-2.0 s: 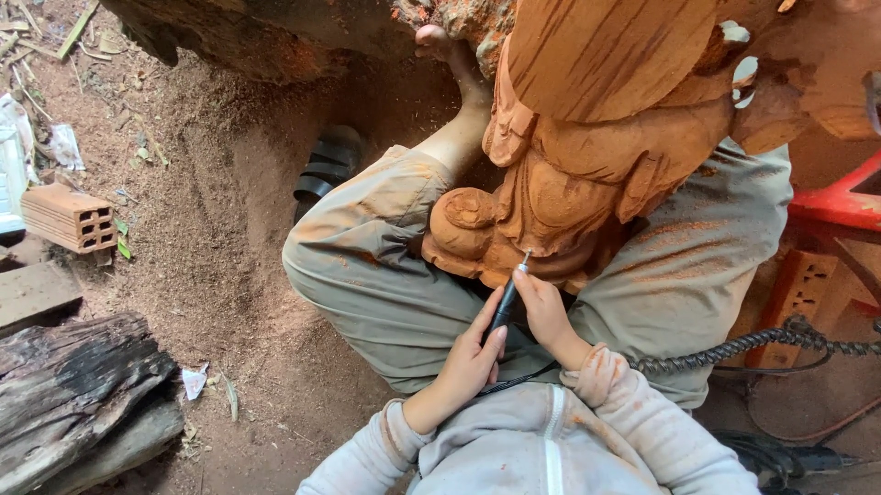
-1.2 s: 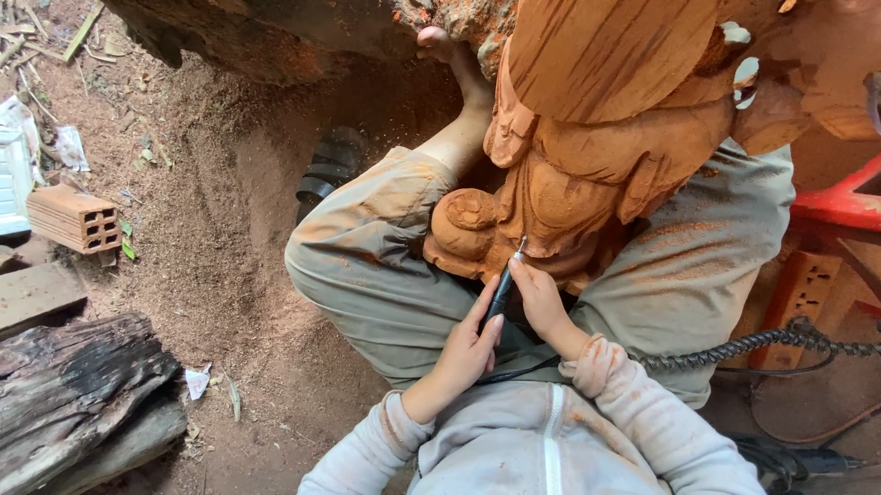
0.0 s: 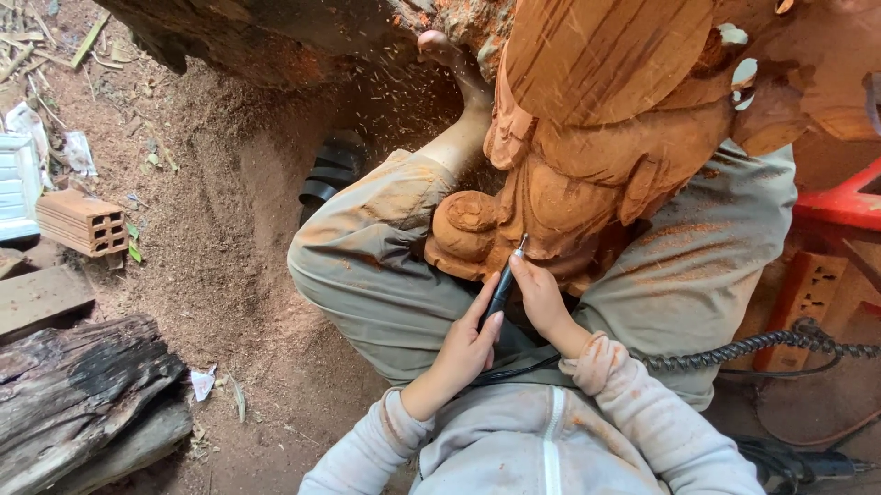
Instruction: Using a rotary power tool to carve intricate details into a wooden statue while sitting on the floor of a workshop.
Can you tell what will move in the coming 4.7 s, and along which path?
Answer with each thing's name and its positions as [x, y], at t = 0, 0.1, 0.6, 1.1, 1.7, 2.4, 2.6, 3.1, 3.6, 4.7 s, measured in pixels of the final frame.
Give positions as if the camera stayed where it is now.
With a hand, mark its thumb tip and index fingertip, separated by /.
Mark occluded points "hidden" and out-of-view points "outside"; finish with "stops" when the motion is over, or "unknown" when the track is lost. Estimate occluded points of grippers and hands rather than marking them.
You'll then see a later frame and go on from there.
black handheld rotary carving tool: [502, 286] [503, 284] [506, 299] [522, 305] [518, 306] [506, 302] [507, 304] [512, 300] [521, 292] [527, 286]
left hand: [494, 316]/[495, 277] [495, 314]/[495, 275] [498, 328]/[498, 288] [516, 339]/[518, 292] [516, 343]/[511, 296] [506, 335]/[498, 291] [506, 338]/[500, 294] [508, 337]/[505, 292] [513, 325]/[516, 282] [517, 314]/[522, 274]
right hand: [516, 256]/[507, 289] [516, 254]/[508, 289] [517, 270]/[512, 305] [534, 275]/[513, 297] [529, 279]/[507, 298] [515, 276]/[511, 303] [518, 278]/[513, 304] [523, 277]/[519, 304] [533, 264]/[522, 297] [543, 258]/[526, 288]

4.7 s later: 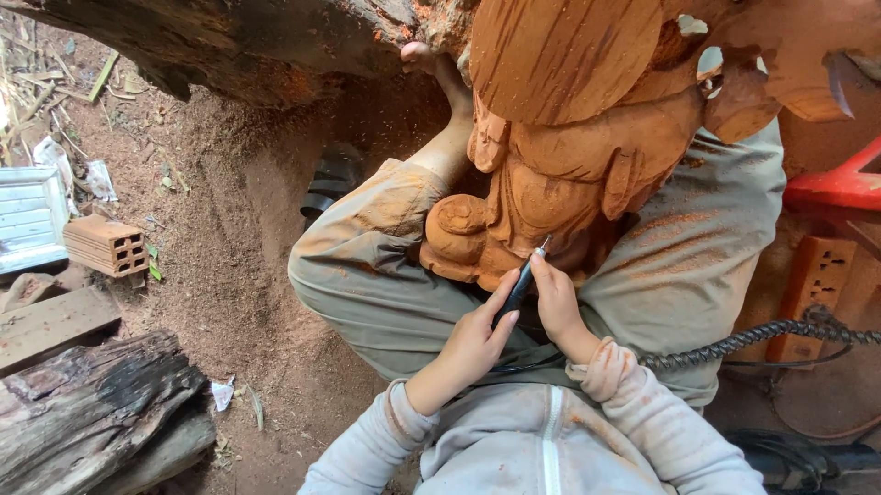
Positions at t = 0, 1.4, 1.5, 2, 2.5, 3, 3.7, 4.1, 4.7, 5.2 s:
black handheld rotary carving tool: [520, 286] [507, 302] [509, 304] [514, 304] [502, 304] [504, 302] [505, 300] [497, 300] [504, 292] [501, 285]
left hand: [509, 315]/[513, 274] [503, 340]/[501, 292] [504, 341]/[502, 293] [509, 341]/[509, 292] [503, 342]/[496, 293] [504, 339]/[498, 292] [502, 338]/[497, 292] [498, 336]/[492, 291] [495, 323]/[499, 283] [485, 313]/[496, 276]
right hand: [535, 257]/[521, 288] [519, 278]/[515, 303] [521, 279]/[517, 303] [527, 276]/[504, 297] [512, 278]/[501, 300] [515, 278]/[510, 303] [516, 277]/[513, 304] [508, 276]/[507, 302] [519, 268]/[514, 300] [512, 260]/[501, 288]

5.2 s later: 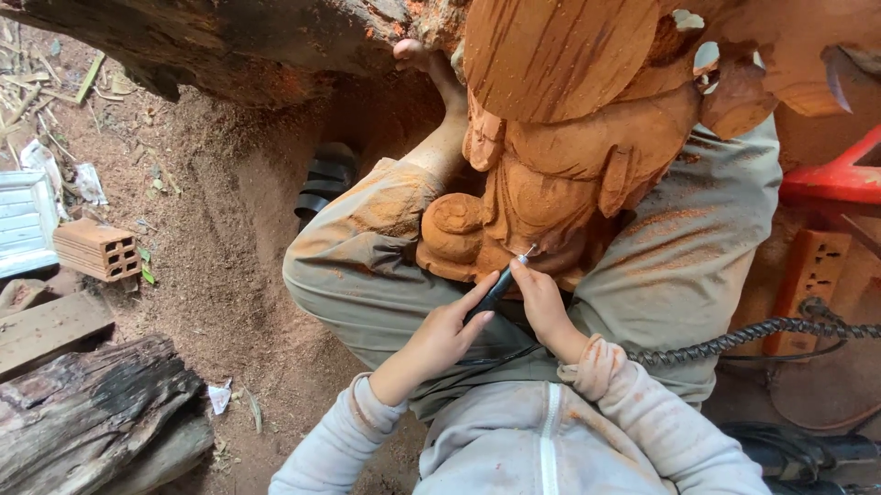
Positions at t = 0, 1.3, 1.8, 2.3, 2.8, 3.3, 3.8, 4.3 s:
black handheld rotary carving tool: [500, 285] [499, 283] [523, 302] [519, 295] [514, 295] [517, 294] [517, 294] [527, 287]
left hand: [483, 313]/[494, 275] [484, 314]/[493, 271] [515, 331]/[520, 288] [511, 325]/[514, 286] [508, 324]/[507, 286] [510, 323]/[509, 285] [512, 323]/[511, 284] [519, 317]/[521, 277]
right hand: [510, 259]/[500, 287] [509, 259]/[498, 286] [530, 271]/[518, 292] [529, 271]/[523, 296] [522, 270]/[528, 303] [524, 268]/[528, 302] [526, 267]/[523, 299] [537, 262]/[530, 292]

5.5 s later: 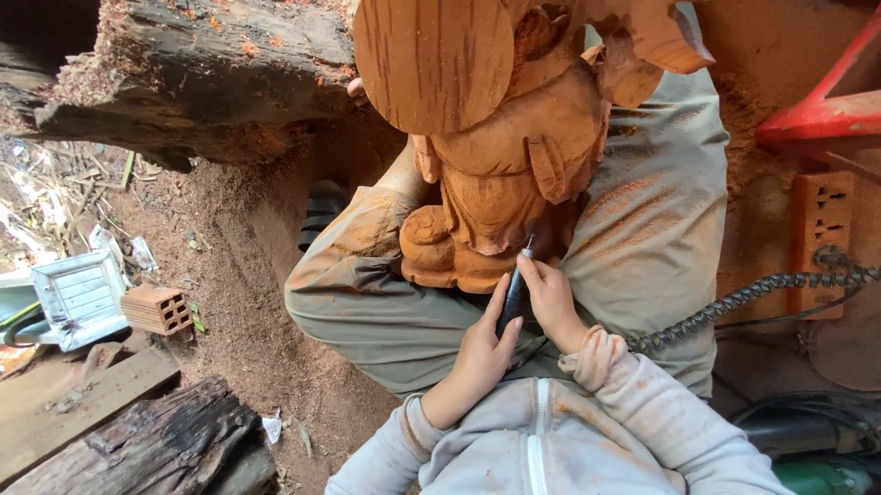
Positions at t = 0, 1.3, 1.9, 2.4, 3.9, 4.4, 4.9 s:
black handheld rotary carving tool: [515, 287] [523, 272] [523, 271] [526, 267] [573, 269] stops
left hand: [513, 322]/[503, 278] [522, 299]/[514, 258] [519, 297]/[512, 257] [523, 296]/[514, 252] [586, 295]/[579, 272] [586, 287]/[580, 268] [580, 284]/[573, 263]
right hand: [520, 256]/[519, 290] [529, 235]/[533, 271] [527, 234]/[533, 268] [530, 230]/[534, 265] [565, 231]/[582, 248] [567, 222]/[584, 247] [558, 221]/[578, 242]

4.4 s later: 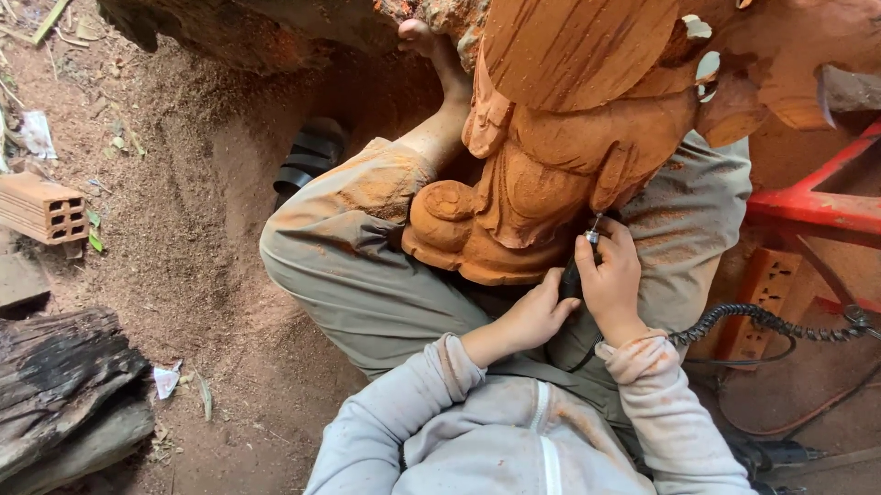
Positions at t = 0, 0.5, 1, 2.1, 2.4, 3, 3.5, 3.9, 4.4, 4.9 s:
black handheld rotary carving tool: [573, 275] [568, 274] [570, 272] [569, 270] [572, 270] [568, 270] [630, 299] [651, 282] stops
left hand: [578, 299]/[571, 280] [574, 295]/[565, 274] [577, 290]/[567, 270] [575, 290]/[568, 271] [571, 290]/[566, 272] [571, 288]/[565, 271] [651, 323]/[638, 292] [673, 302]/[674, 275] [673, 300]/[675, 274] [674, 302]/[666, 268]
right hand: [582, 233]/[586, 261] [575, 230]/[583, 255] [575, 227]/[588, 258] [576, 226]/[589, 254] [581, 228]/[590, 256] [578, 229]/[586, 250] [606, 255]/[622, 265] [618, 251]/[628, 249] [615, 251]/[628, 245] [609, 241]/[633, 254]

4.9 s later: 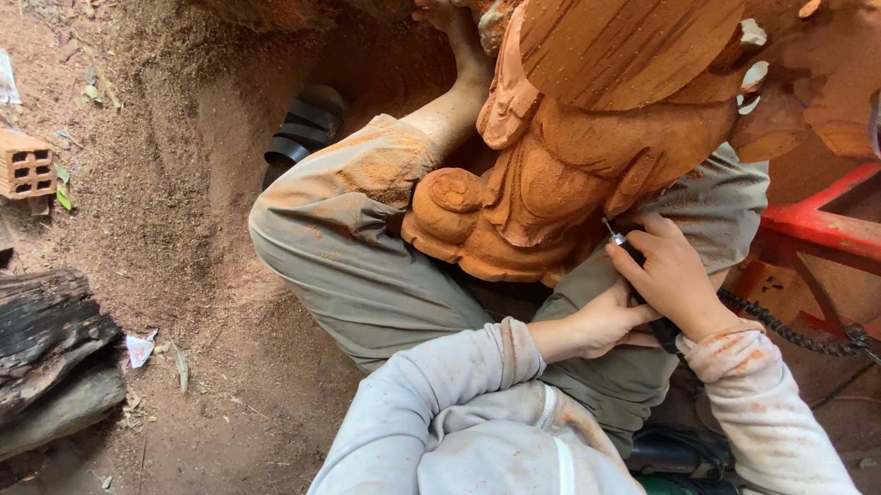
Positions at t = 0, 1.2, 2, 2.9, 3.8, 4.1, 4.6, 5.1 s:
black handheld rotary carving tool: [643, 286] [636, 289] [630, 287] [623, 293] [622, 291] [622, 291] [628, 292] [640, 285]
left hand: [666, 310]/[658, 276] [652, 315]/[648, 278] [644, 313]/[635, 275] [634, 312]/[626, 279] [632, 311]/[626, 276] [633, 310]/[627, 275] [639, 313]/[637, 275] [655, 309]/[657, 278]

